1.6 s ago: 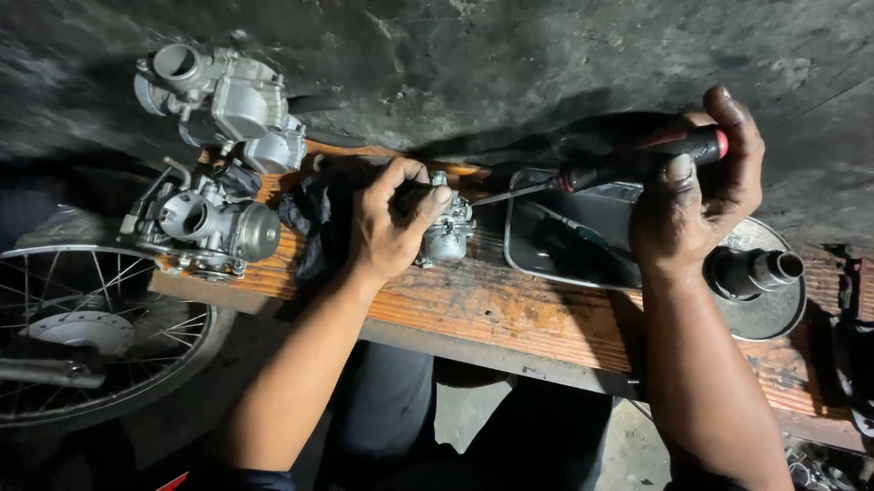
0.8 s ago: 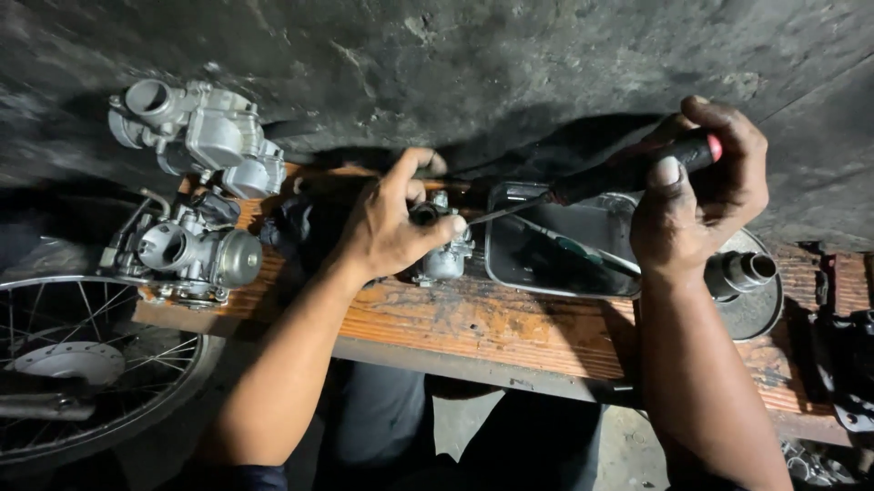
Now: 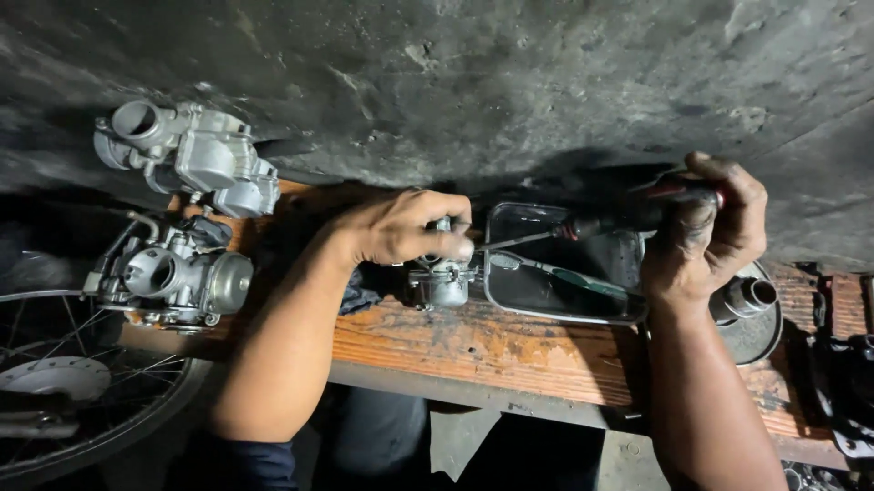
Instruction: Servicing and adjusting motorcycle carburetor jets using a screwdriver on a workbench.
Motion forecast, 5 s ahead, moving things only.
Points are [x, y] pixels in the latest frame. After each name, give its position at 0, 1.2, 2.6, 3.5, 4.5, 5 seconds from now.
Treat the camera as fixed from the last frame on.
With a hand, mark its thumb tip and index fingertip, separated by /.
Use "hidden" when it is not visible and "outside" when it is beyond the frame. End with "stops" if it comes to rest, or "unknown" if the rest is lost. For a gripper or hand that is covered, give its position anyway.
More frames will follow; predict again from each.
black and red screwdriver handle: [642, 211] [641, 231] [642, 230] [641, 231] [534, 212] [513, 201]
reversible metal screwdriver shaft: [518, 241] [516, 246] [515, 244] [513, 244] [471, 209] hidden
left hand: [464, 247]/[450, 243] [470, 232]/[443, 242] [467, 231]/[442, 244] [465, 232]/[439, 242] [459, 232]/[447, 224] [470, 233]/[452, 222]
right hand: [705, 206]/[704, 167] [696, 222]/[694, 194] [679, 228]/[694, 197] [681, 227]/[701, 196] [554, 219]/[572, 189] [544, 242]/[566, 216]

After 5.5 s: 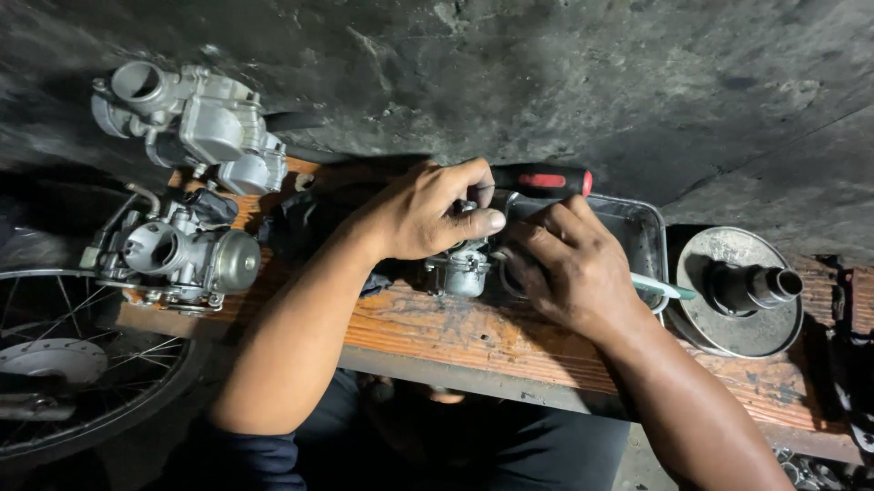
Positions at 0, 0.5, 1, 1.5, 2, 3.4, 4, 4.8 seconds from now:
black and red screwdriver handle: [535, 179] [535, 179] [535, 179] [535, 179] [535, 179] [542, 186] [562, 179] [564, 176]
left hand: [502, 219]/[482, 208] [507, 220]/[488, 208] [501, 214]/[484, 205] [499, 216]/[483, 206] [497, 216]/[482, 207] [492, 224]/[480, 215] [495, 195]/[455, 213] [488, 158]/[484, 140]
right hand: [515, 252]/[508, 236] [516, 260]/[527, 251] [545, 276]/[547, 253] [547, 271]/[532, 254] [543, 274]/[531, 263] [562, 210]/[580, 175] [587, 196]/[610, 176] [588, 210]/[600, 163]

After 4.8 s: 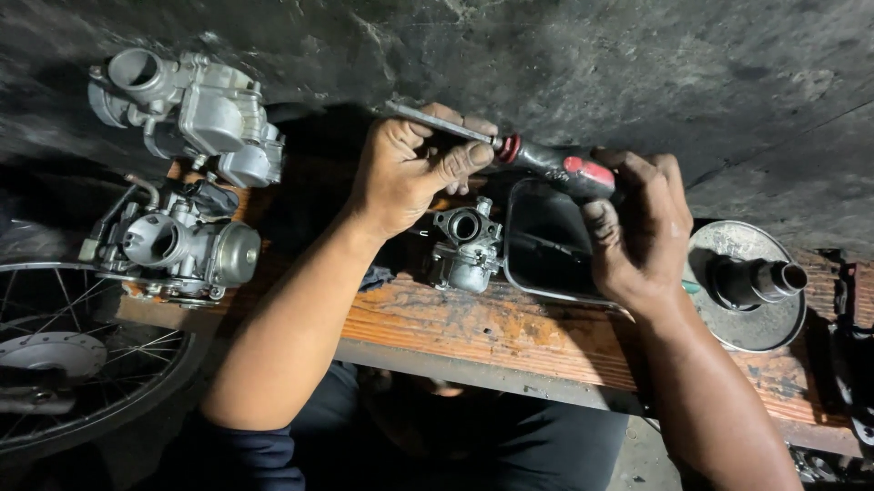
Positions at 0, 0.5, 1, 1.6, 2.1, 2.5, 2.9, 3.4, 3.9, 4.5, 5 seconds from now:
black and red screwdriver handle: [571, 169] [585, 183] [585, 179] [574, 194] [588, 192] [592, 193] [597, 193] [603, 193] stops
reversible metal screwdriver shaft: [441, 124] [456, 165] [456, 162] [454, 174] [453, 164] stops
left hand: [494, 150]/[490, 132] [513, 185]/[506, 161] [510, 185]/[501, 157] [507, 198]/[498, 176] [495, 188]/[483, 163] [497, 189]/[485, 165] [495, 188]/[483, 162] [496, 187]/[484, 163] [491, 181]/[479, 157] stops
right hand: [595, 203]/[607, 156] [601, 207]/[620, 161] [602, 196]/[611, 161] [585, 208]/[593, 180] [603, 200]/[609, 174] [603, 201]/[612, 174] [609, 201]/[616, 174] [613, 201]/[621, 176] [618, 203]/[626, 177] stops

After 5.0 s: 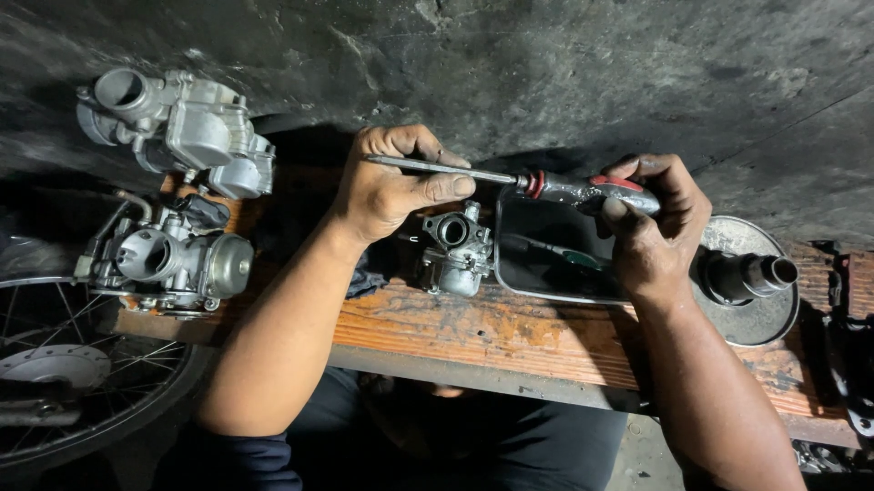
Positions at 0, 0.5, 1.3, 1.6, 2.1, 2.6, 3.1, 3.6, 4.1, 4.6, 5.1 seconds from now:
reversible metal screwdriver shaft: [440, 168] [439, 168] [439, 165] [437, 166] [431, 164] [411, 155] [428, 135] [438, 129] [452, 131] [468, 141] [475, 151]
left hand: [474, 186]/[461, 166] [472, 185]/[457, 163] [468, 181]/[455, 165] [466, 179]/[452, 164] [458, 175]/[443, 160] [465, 170]/[445, 157] [458, 176]/[443, 162] [453, 178]/[433, 157] [455, 179]/[445, 161] [456, 179]/[445, 167] [454, 180]/[444, 168]
right hand: [608, 204]/[613, 177] [608, 203]/[614, 174] [613, 200]/[618, 175] [611, 201]/[618, 177] [615, 201]/[621, 177] [612, 203]/[620, 177] [622, 201]/[633, 183] [624, 201]/[641, 181] [624, 202]/[638, 179] [625, 204]/[643, 178] [628, 203]/[646, 181]

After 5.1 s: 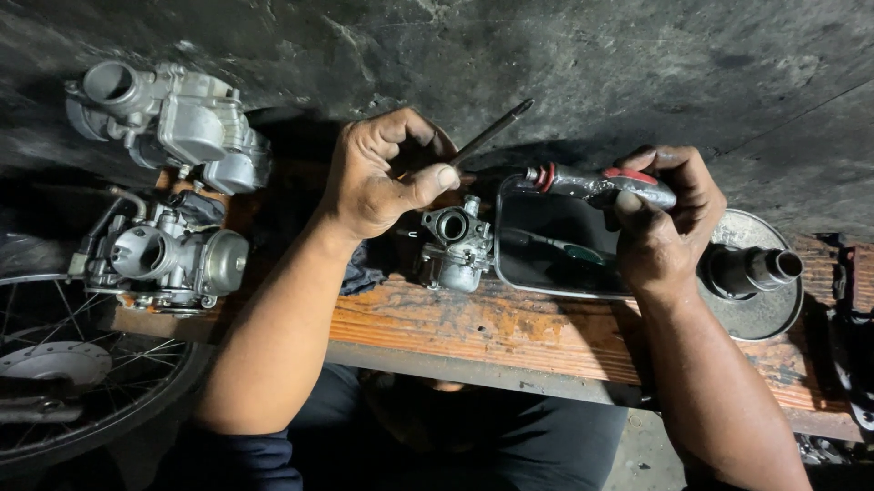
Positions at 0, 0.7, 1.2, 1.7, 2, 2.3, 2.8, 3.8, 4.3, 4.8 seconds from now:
black and red screwdriver handle: [608, 187] [612, 185] [616, 184] [622, 183] [627, 182] [624, 185] [619, 187] [614, 189] [611, 191] [604, 193]
reversible metal screwdriver shaft: [474, 145] [484, 155] [473, 163] [466, 160] [461, 157] [460, 161] [461, 165] [470, 172] [471, 172] [472, 179]
left hand: [452, 175]/[442, 162] [448, 171]/[446, 156] [448, 172]/[446, 159] [447, 168]/[438, 157] [435, 160]/[429, 154] [436, 165]/[429, 157] [439, 168]/[430, 162] [449, 172]/[441, 171] [450, 177]/[443, 172] [460, 187]/[453, 178]
right hand: [630, 196]/[649, 174] [634, 195]/[654, 169] [637, 193]/[652, 169] [643, 191]/[652, 171] [649, 193]/[662, 169] [646, 194]/[656, 169] [642, 196]/[651, 171] [635, 200]/[649, 171] [628, 202]/[644, 173] [622, 206]/[638, 175]

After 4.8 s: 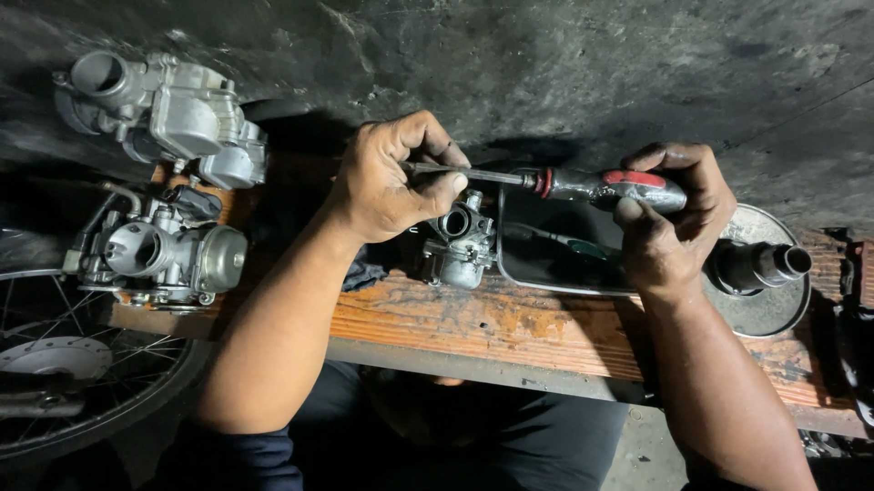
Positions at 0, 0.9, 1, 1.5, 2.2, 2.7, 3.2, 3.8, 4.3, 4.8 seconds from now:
black and red screwdriver handle: [610, 187] [605, 189] [605, 188] [602, 190] [601, 191] [632, 181] [661, 156] [689, 156] [703, 153] [690, 155]
reversible metal screwdriver shaft: [475, 173] [474, 176] [474, 178] [474, 180] [474, 182] [500, 187] [518, 187] [537, 200] [546, 212] [538, 211]
left hand: [463, 181]/[455, 172] [471, 184]/[461, 178] [470, 185]/[463, 178] [472, 186]/[465, 179] [474, 191]/[466, 182] [469, 200]/[488, 181] [490, 196]/[497, 178] [506, 209]/[513, 184] [482, 220]/[492, 204] [481, 226]/[494, 220]
right hand: [630, 201]/[646, 168] [623, 203]/[644, 169] [623, 202]/[642, 170] [620, 205]/[640, 170] [616, 203]/[634, 170] [661, 190]/[673, 160] [640, 190]/[645, 123] [646, 192]/[640, 146] [661, 186]/[658, 144] [651, 193]/[643, 133]

